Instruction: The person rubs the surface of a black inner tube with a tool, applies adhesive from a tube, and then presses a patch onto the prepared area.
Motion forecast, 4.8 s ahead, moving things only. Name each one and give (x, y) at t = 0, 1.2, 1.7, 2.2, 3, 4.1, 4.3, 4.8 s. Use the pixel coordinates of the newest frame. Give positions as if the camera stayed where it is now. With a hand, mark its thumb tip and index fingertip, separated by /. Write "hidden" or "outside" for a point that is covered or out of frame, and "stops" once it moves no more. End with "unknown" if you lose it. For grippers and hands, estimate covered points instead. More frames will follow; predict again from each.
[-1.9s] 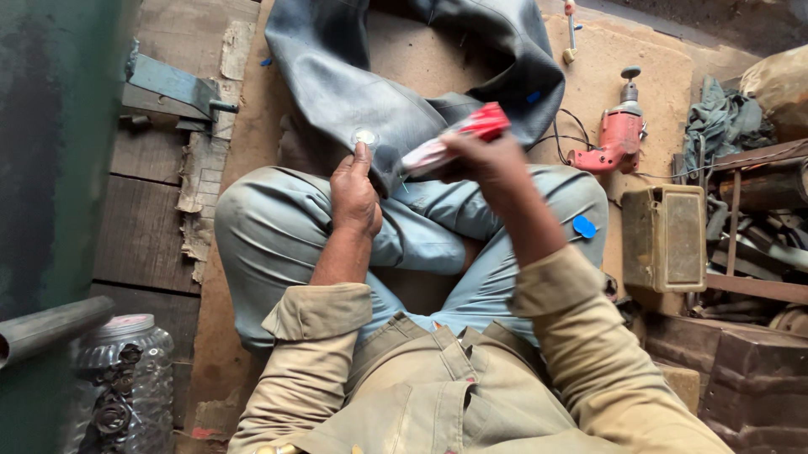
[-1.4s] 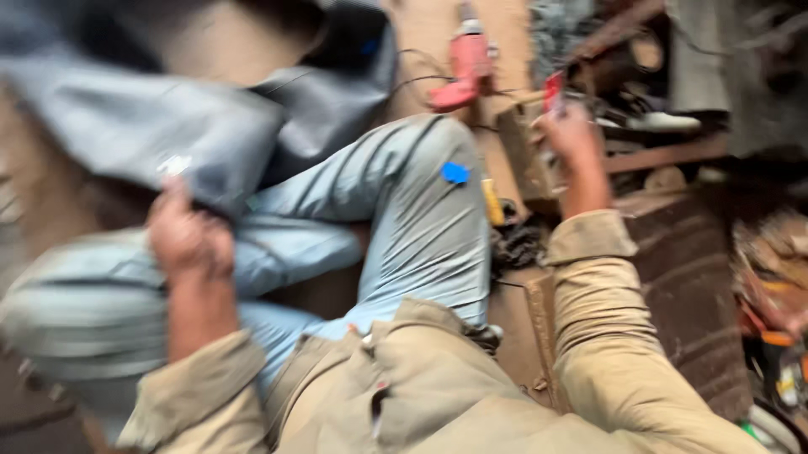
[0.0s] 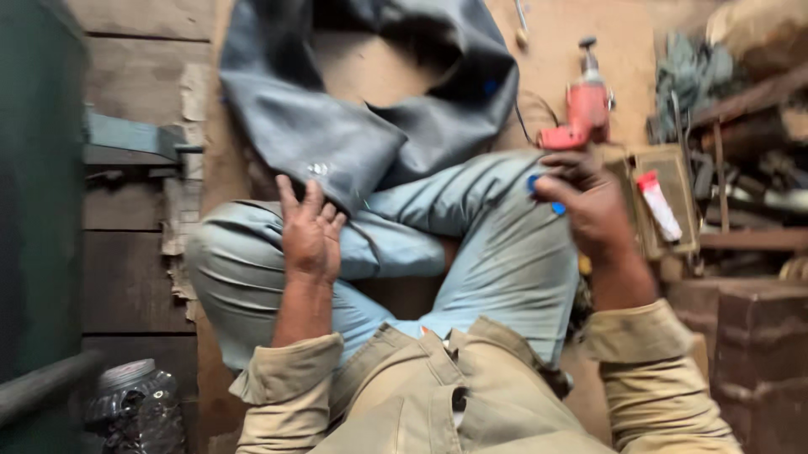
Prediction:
black rubber inner tube: (328, 132) (311, 144) stops
round black patch with blue backing: (535, 184) (412, 183) (414, 185) (411, 188) (408, 188) (400, 193) (401, 192) (394, 175)
left hand: (314, 194)/(304, 171) (401, 188)/(408, 185) (406, 191)/(411, 188) (404, 191)/(409, 188) (401, 190)/(406, 188) (395, 186)/(397, 187) (398, 188)/(398, 190) (384, 184)/(384, 182)
right hand: (544, 182)/(543, 171) (427, 176)/(419, 172) (425, 177)/(416, 175) (421, 179)/(413, 176) (418, 176)/(412, 173) (410, 181)/(403, 183) (409, 188)/(405, 188) (454, 213)/(450, 214)

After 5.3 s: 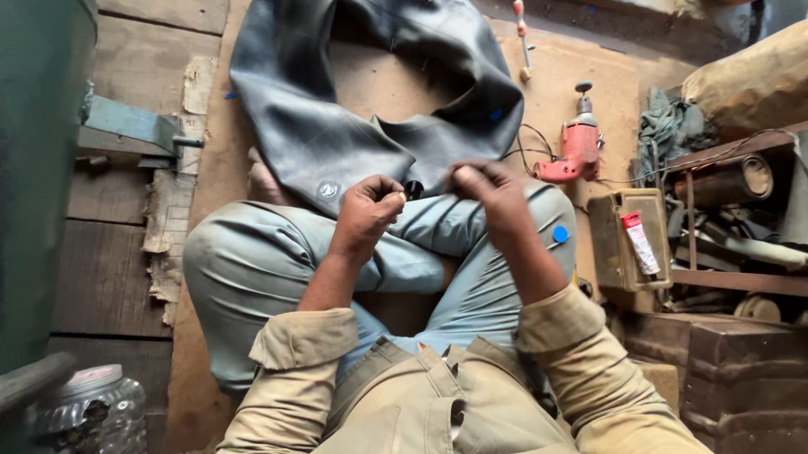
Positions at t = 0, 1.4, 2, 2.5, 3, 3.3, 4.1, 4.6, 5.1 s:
left hand: (402, 195)/(402, 195) (404, 194)/(401, 170) stops
right hand: (467, 175)/(458, 172) (431, 194)/(424, 192) (432, 193)/(427, 187) (428, 189)/(419, 190) (427, 195)/(418, 185) (427, 195)/(417, 184) (424, 194)/(418, 177) stops

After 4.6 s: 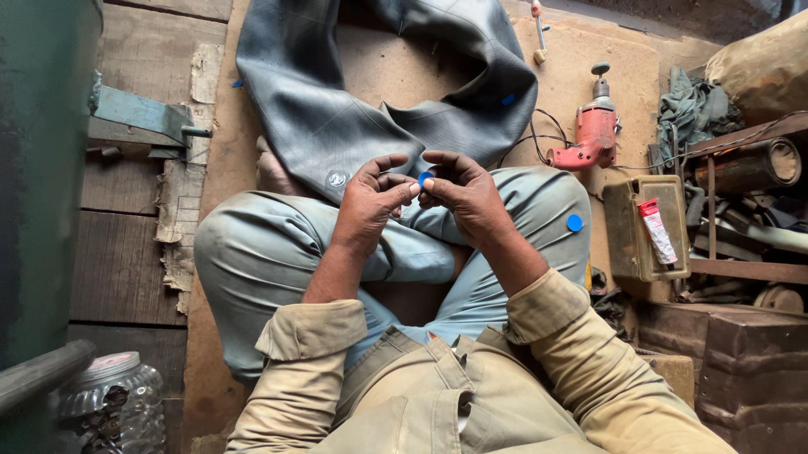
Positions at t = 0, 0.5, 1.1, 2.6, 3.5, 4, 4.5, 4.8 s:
black rubber inner tube: (343, 134) (343, 134) (343, 134) (356, 132) (358, 105) stops
round black patch with blue backing: (424, 180) (420, 182) (413, 179) (429, 172) (407, 146) (402, 148) (397, 162) (388, 173)
left hand: (414, 186)/(406, 159) (411, 186)/(404, 159) (406, 182)/(399, 156) (345, 158)/(322, 133) (356, 160)/(362, 159) (345, 164)/(358, 162) stops
right hand: (429, 180)/(425, 157) (425, 181)/(426, 157) (428, 178)/(418, 176) (439, 169)/(435, 163) (418, 146)/(416, 142) (414, 147)/(412, 144) (407, 161)/(405, 158) (397, 173)/(397, 171)

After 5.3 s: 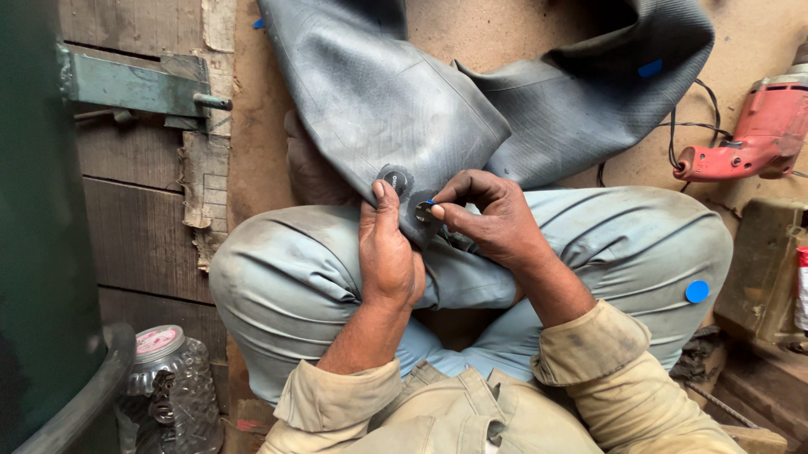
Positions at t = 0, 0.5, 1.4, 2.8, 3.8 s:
black rubber inner tube: (401, 111) (402, 109) (413, 120) (425, 145) (450, 57)
round black patch with blue backing: (425, 211) (423, 215) (433, 208) (443, 236) hidden
left hand: (375, 186)/(399, 171) (375, 187)/(398, 171) (435, 222)/(420, 196) (389, 208)/(417, 207) outside
right hand: (435, 213)/(439, 207) (433, 229)/(439, 221) (444, 212)/(448, 205) (461, 231)/(459, 224) (516, 167)/(521, 108)

